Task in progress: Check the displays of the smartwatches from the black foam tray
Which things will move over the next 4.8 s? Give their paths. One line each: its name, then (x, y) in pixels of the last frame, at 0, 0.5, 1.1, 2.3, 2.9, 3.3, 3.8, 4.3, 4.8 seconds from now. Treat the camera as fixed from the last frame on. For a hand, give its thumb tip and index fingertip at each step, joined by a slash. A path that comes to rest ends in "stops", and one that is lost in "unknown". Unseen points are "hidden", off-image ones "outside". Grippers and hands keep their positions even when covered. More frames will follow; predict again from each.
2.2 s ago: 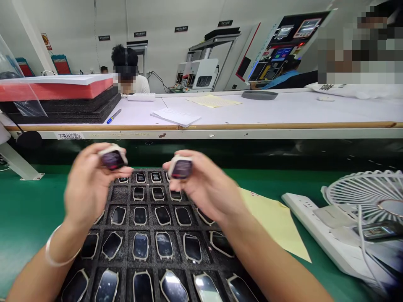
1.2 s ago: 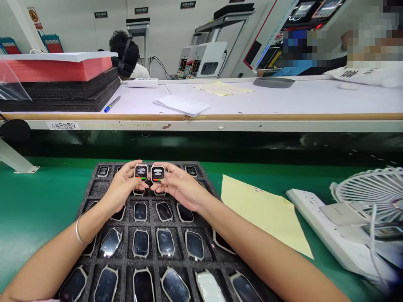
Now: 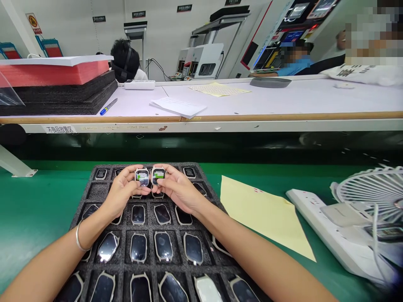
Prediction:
silver smartwatch body: (142, 177) (142, 178) (130, 152) hidden (81, 25) (131, 180) (138, 180) (140, 178) (136, 179)
silver smartwatch body: (159, 175) (159, 176) (155, 154) outside (159, 35) (155, 174) (158, 175) (159, 175) (153, 182)
left hand: (143, 181)/(142, 168) (142, 181)/(142, 168) (133, 155)/(133, 134) (128, 62)/outside (124, 80)/(109, 20) (141, 182)/(137, 161) (144, 184)/(142, 167) (144, 182)/(142, 167) (139, 179)/(138, 168)
right hand: (157, 180)/(154, 168) (157, 182)/(155, 168) (157, 144)/(149, 142) (160, 41)/outside (159, 72)/(148, 7) (158, 183)/(150, 161) (160, 183)/(153, 166) (159, 182)/(154, 167) (155, 175)/(150, 172)

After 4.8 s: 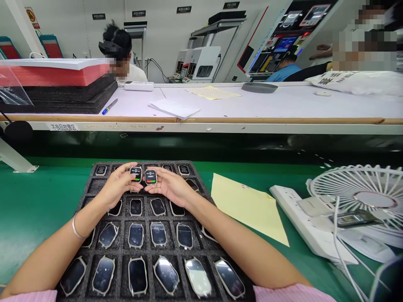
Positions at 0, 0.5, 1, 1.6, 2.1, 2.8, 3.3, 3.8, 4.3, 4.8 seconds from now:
silver smartwatch body: (135, 174) (136, 170) (137, 165) (138, 173) (117, 175) (98, 186) stops
silver smartwatch body: (150, 177) (168, 179) (202, 182) (156, 171) (137, 178) (111, 186) stops
silver smartwatch body: (134, 187) (134, 187) (134, 187) (134, 187) (134, 187) (134, 187) (135, 187) (134, 172) (134, 179) (146, 197)
silver smartwatch body: (153, 187) (153, 187) (153, 187) (153, 187) hidden hidden (151, 186) (155, 172) (145, 182) (146, 182)
left hand: (138, 174)/(137, 164) (74, 240)/(107, 223) (132, 156)/(139, 149) (142, 168)/(140, 165) (119, 183)/(120, 167) (98, 191)/(102, 176) (140, 188)/(133, 186) (139, 171)/(137, 168) (141, 185)/(138, 175) unknown

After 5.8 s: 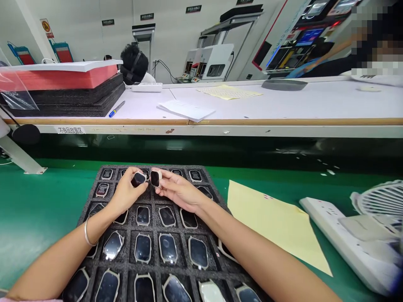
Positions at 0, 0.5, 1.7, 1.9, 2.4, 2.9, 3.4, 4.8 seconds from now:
silver smartwatch body: (139, 179) (140, 187) (139, 187) (139, 187) (139, 187) (139, 187) (139, 187) (144, 185)
silver smartwatch body: (156, 178) (154, 189) (155, 190) (154, 190) (155, 190) (155, 189) (154, 191) (161, 186)
right hand: (158, 181)/(152, 170) (158, 192)/(150, 178) (160, 194)/(150, 179) (160, 194)/(149, 179) (160, 194)/(149, 179) (160, 194)/(149, 179) (161, 195)/(150, 180) (162, 184)/(157, 176)

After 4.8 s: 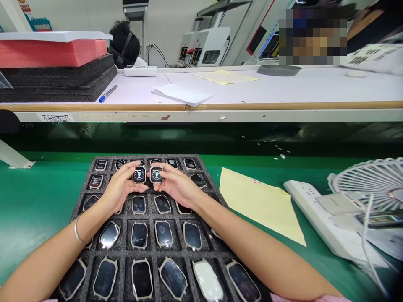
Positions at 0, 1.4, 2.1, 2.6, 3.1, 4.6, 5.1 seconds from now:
silver smartwatch body: (139, 174) (141, 176) (143, 178) (143, 178) (143, 178) hidden (131, 162)
silver smartwatch body: (157, 174) (157, 175) (159, 176) (158, 176) (158, 177) (189, 261) (165, 163)
left hand: (137, 168)/(140, 163) (146, 182)/(142, 168) (142, 178)/(145, 170) stops
right hand: (157, 173)/(153, 166) (154, 183)/(152, 167) (155, 177)/(154, 169) (155, 180)/(153, 170) (155, 179)/(153, 171) (182, 287)/(163, 240) (166, 172)/(162, 153)

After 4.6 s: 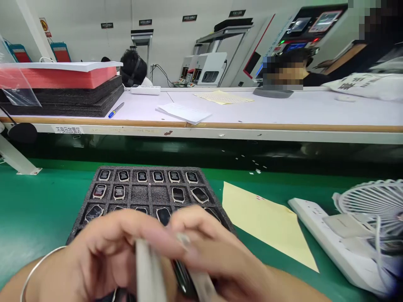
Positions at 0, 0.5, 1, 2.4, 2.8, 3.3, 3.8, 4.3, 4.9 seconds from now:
silver smartwatch body: hidden (137, 173) (141, 178) (147, 179) (146, 178) (145, 177) (145, 177) (148, 179) (150, 181)
silver smartwatch body: (192, 270) (168, 176) (168, 181) (164, 179) (163, 178) (162, 179) (163, 179) stops
right hand: (185, 298)/(168, 246) (169, 185)/(166, 166) (169, 172)/(161, 171) (164, 187)/(161, 171) (164, 188)/(160, 170) (164, 189)/(159, 170) (163, 188)/(159, 169) (163, 188)/(160, 169) (163, 188)/(161, 172)

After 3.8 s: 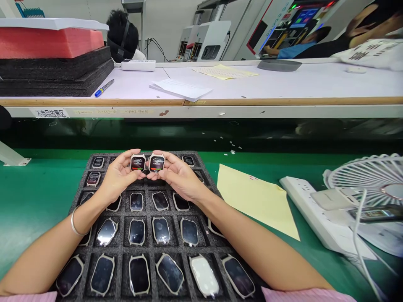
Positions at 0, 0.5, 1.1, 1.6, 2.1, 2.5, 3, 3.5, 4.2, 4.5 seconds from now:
silver smartwatch body: (138, 163) (141, 164) (143, 166) (140, 163) (123, 106) outside outside outside (125, 144) (134, 150)
silver smartwatch body: (157, 164) (158, 163) (159, 165) (159, 165) (157, 108) outside outside hidden (151, 143) (157, 150)
left hand: (144, 172)/(140, 151) (144, 172)/(142, 153) (142, 172)/(144, 154) (139, 171)/(141, 151) (124, 113)/(123, 85) (122, 30)/outside (123, 28)/outside unknown
right hand: (157, 172)/(153, 154) (157, 173)/(154, 154) (157, 173)/(155, 157) (159, 165)/(154, 156) (161, 98)/(154, 92) outside unknown

